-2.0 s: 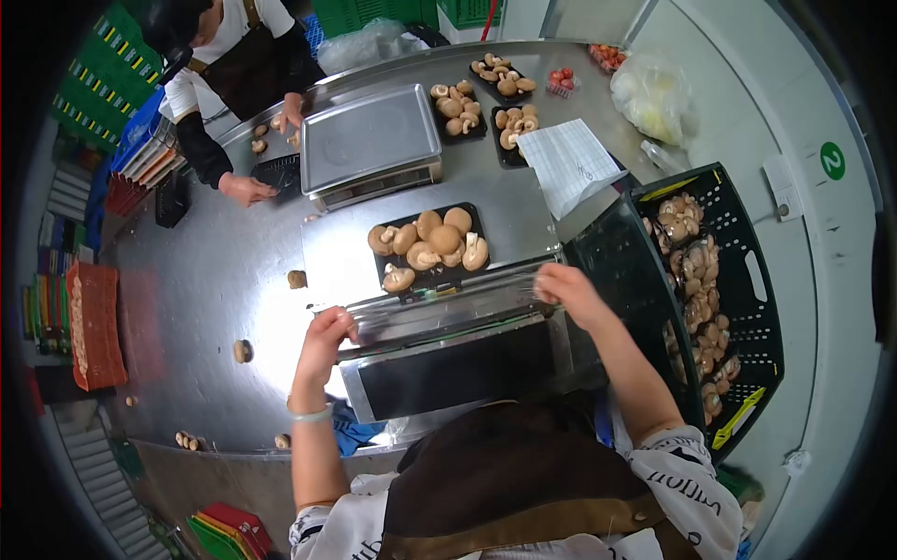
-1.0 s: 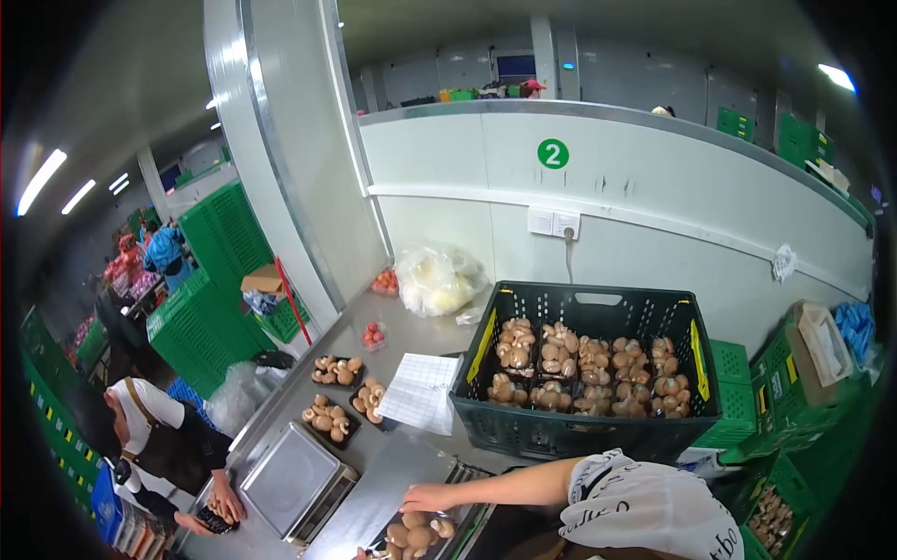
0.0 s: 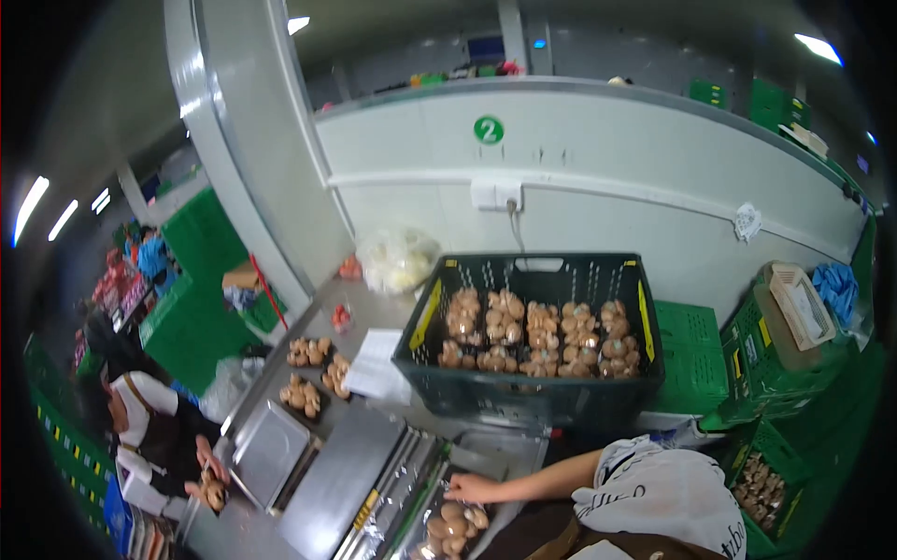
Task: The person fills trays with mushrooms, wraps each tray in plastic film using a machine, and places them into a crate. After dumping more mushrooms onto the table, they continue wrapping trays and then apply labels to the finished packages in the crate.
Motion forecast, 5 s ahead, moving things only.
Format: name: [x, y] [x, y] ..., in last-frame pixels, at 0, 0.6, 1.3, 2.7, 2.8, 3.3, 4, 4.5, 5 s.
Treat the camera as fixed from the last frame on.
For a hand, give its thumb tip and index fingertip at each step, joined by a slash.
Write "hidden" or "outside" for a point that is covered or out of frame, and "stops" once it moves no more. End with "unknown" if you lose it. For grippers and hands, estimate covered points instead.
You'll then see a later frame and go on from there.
black tray of mushrooms: hidden [478, 522] [509, 533] [455, 339] stops
black tray of mushrooms: [212, 489] [212, 489] [212, 489] [212, 489] [212, 489] [212, 489] [254, 459] [284, 466] [337, 487]

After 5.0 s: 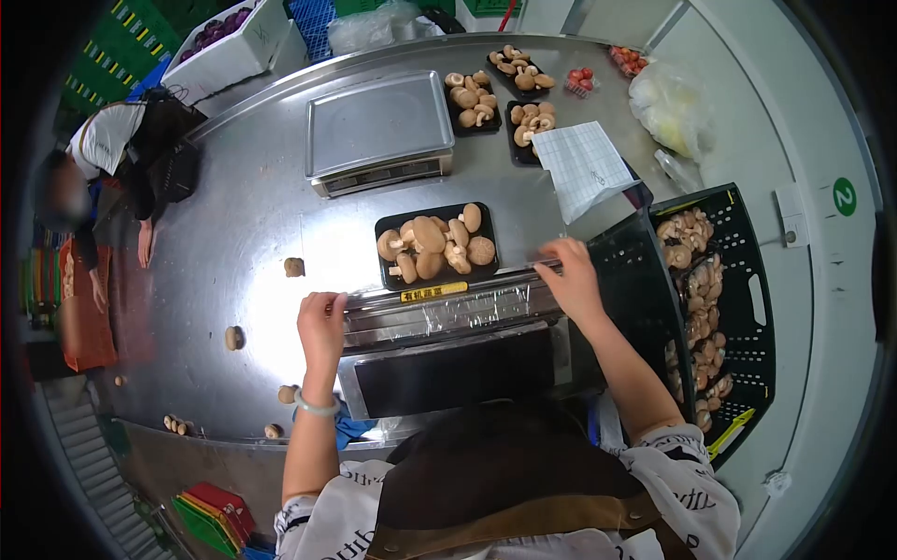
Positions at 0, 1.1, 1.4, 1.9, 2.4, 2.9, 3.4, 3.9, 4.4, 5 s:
black tray of mushrooms: [436, 246] [439, 253] [447, 287] [466, 390] [472, 377] [506, 392] [553, 507] [668, 422] [706, 322] [714, 323]
clear plastic film: [469, 308] [439, 256] [446, 290] [462, 372] [449, 301] stops
left hand: [350, 299]/[341, 291] [395, 221]/[394, 224] [394, 263]/[393, 272] [407, 368]/[409, 373] [406, 376]/[398, 376] [458, 360]/[474, 344] [553, 484]/[576, 462] [601, 433]/[606, 426] [626, 373]/[627, 368] [551, 380]/[550, 372]
right hand: [538, 268]/[544, 253] [471, 210]/[472, 210] [492, 249]/[490, 251] [523, 345]/[519, 350] [525, 351]/[530, 346] [568, 383]/[572, 378] [560, 471]/[544, 473] [702, 396]/[704, 364] [733, 329]/[732, 327] [721, 308]/[734, 299]

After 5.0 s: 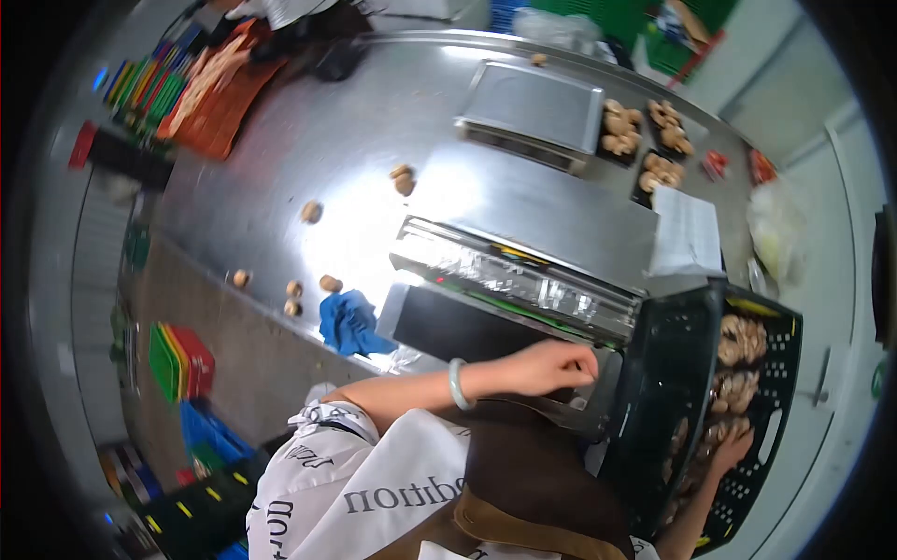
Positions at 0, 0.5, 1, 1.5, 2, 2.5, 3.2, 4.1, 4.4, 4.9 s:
handful of brown mushrooms: [303, 293] [303, 293] [306, 289] [304, 287] [265, 271] hidden hidden hidden hidden hidden
pair of brown mushrooms: [402, 179] [402, 179] [402, 179] [402, 179] [405, 170] [415, 156] hidden hidden hidden hidden
left hand: [586, 375]/[587, 371] [284, 288]/[266, 284] [324, 284]/[314, 277] [319, 283]/[312, 282] [270, 266]/[261, 268] [250, 259]/[249, 259] [293, 182]/[277, 171] [290, 173]/[282, 166] [247, 174]/[254, 165] [273, 167]/[278, 163]
right hand: [738, 425]/[752, 425] [638, 374]/[655, 350] [381, 305]/[372, 291] [402, 235]/[411, 233] [394, 192]/[397, 171] [406, 171]/[405, 145] [349, 214]/[337, 199] [349, 253]/[343, 243] [346, 254]/[341, 246] [353, 277]/[350, 271]

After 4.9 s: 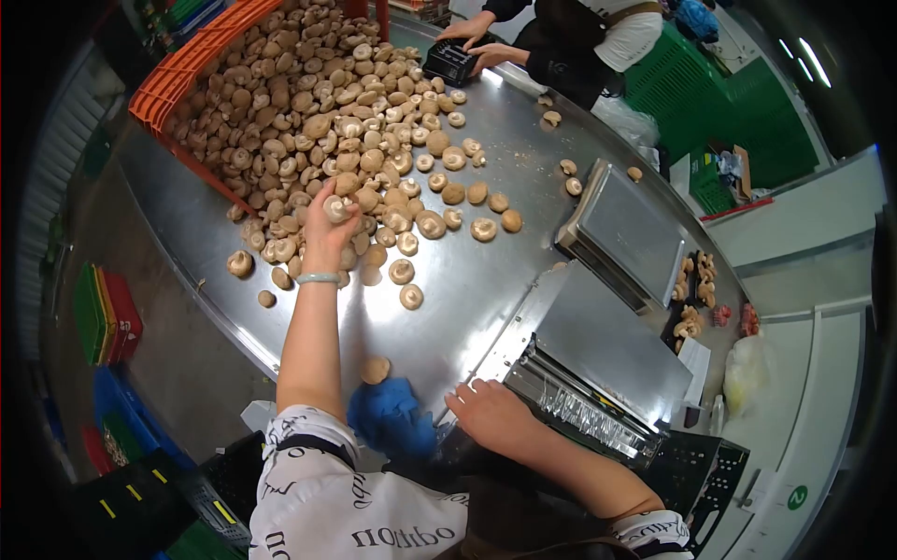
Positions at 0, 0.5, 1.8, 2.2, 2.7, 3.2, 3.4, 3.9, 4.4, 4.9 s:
black tray of mushrooms: [687, 326] [687, 326] [687, 326] [687, 326] [678, 335] [709, 339] [705, 353] [631, 375] stops
white label sheet: [695, 371] [695, 371] [709, 385] [692, 377] [693, 387] stops
clear plastic film: [582, 413] [582, 413] [582, 413] [582, 413] [582, 413] [582, 413] [582, 413] [582, 413] [590, 420] [610, 429]
left hand: [329, 181]/[337, 178] [313, 186]/[322, 184] [709, 345]/[706, 336] [649, 330]/[648, 326] [659, 322]/[659, 316] [697, 310]/[699, 308] [694, 316]/[697, 312] [618, 335]/[624, 325] [557, 385]/[544, 383] [616, 371]/[610, 344]
right hand: [465, 415]/[457, 404] [489, 494]/[486, 475] [705, 385]/[703, 379] [673, 384]/[668, 380] [700, 321]/[698, 320] [730, 341]/[723, 341] [728, 364]/[720, 359] [651, 394]/[652, 383] [641, 449]/[644, 453] [662, 415]/[661, 409]

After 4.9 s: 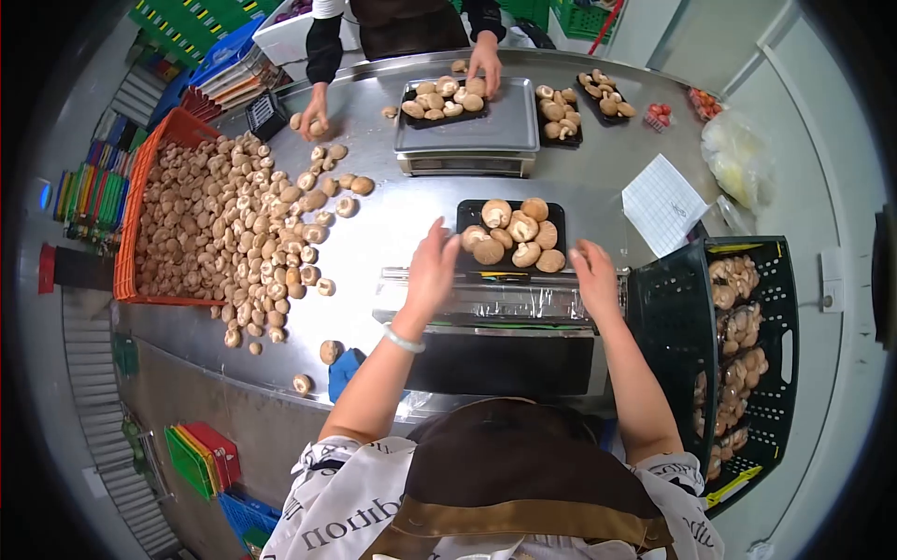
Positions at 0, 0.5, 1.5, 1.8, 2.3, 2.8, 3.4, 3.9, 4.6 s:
black tray of mushrooms: [512, 235] [512, 235] [512, 235] [512, 235] [512, 235] [512, 243] [516, 268] [514, 374] [517, 384]
clear plastic film: [505, 301] [499, 301] [503, 216] [509, 217] [507, 218] [516, 239] [522, 268] [503, 359] [508, 296]
left hand: [452, 243]/[438, 224] [409, 284]/[399, 280] [438, 177]/[441, 181] [446, 189]/[443, 189] [448, 191]/[449, 184] [478, 208]/[476, 204] [467, 224]/[459, 236] [468, 331]/[458, 341] [441, 345]/[434, 344]
right hand: [577, 255]/[581, 249] [591, 294]/[603, 291] [569, 182]/[563, 189] [573, 181]/[565, 184] [544, 192]/[550, 192] [544, 201]/[548, 210] [567, 237]/[563, 243] [563, 336]/[562, 343] [599, 382]/[603, 378]

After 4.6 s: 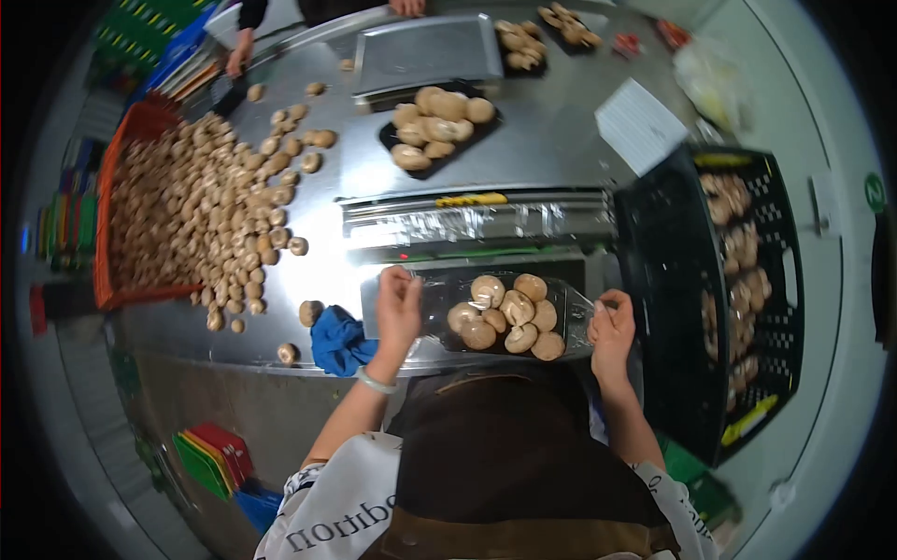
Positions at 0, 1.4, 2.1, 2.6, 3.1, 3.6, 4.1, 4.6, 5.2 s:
black tray of mushrooms: [506, 316] [776, 362] [747, 339] stops
black tray of mushrooms: [439, 127] [439, 127] [439, 127] [458, 128] [465, 153] [465, 153] [468, 149] [471, 193] [486, 299]
clear plastic film: [476, 221] [476, 221] [476, 221] [476, 221] [476, 221] [472, 228] [461, 151] [470, 199] [486, 281]
left hand: [417, 280]/[409, 280] [663, 314]/[668, 312] [547, 198]/[545, 194] [445, 127]/[435, 98] [370, 131]/[371, 124] [382, 212]/[378, 227] [410, 110]/[408, 117] [414, 161]/[415, 172] [436, 267]/[429, 276]
right hand: [596, 304]/[600, 299] [799, 366]/[796, 360] [772, 327]/[781, 331] [527, 136]/[530, 106] [542, 140]/[552, 125] [567, 211]/[573, 226] [510, 100]/[514, 104] [519, 156]/[522, 162] [532, 262]/[538, 269]

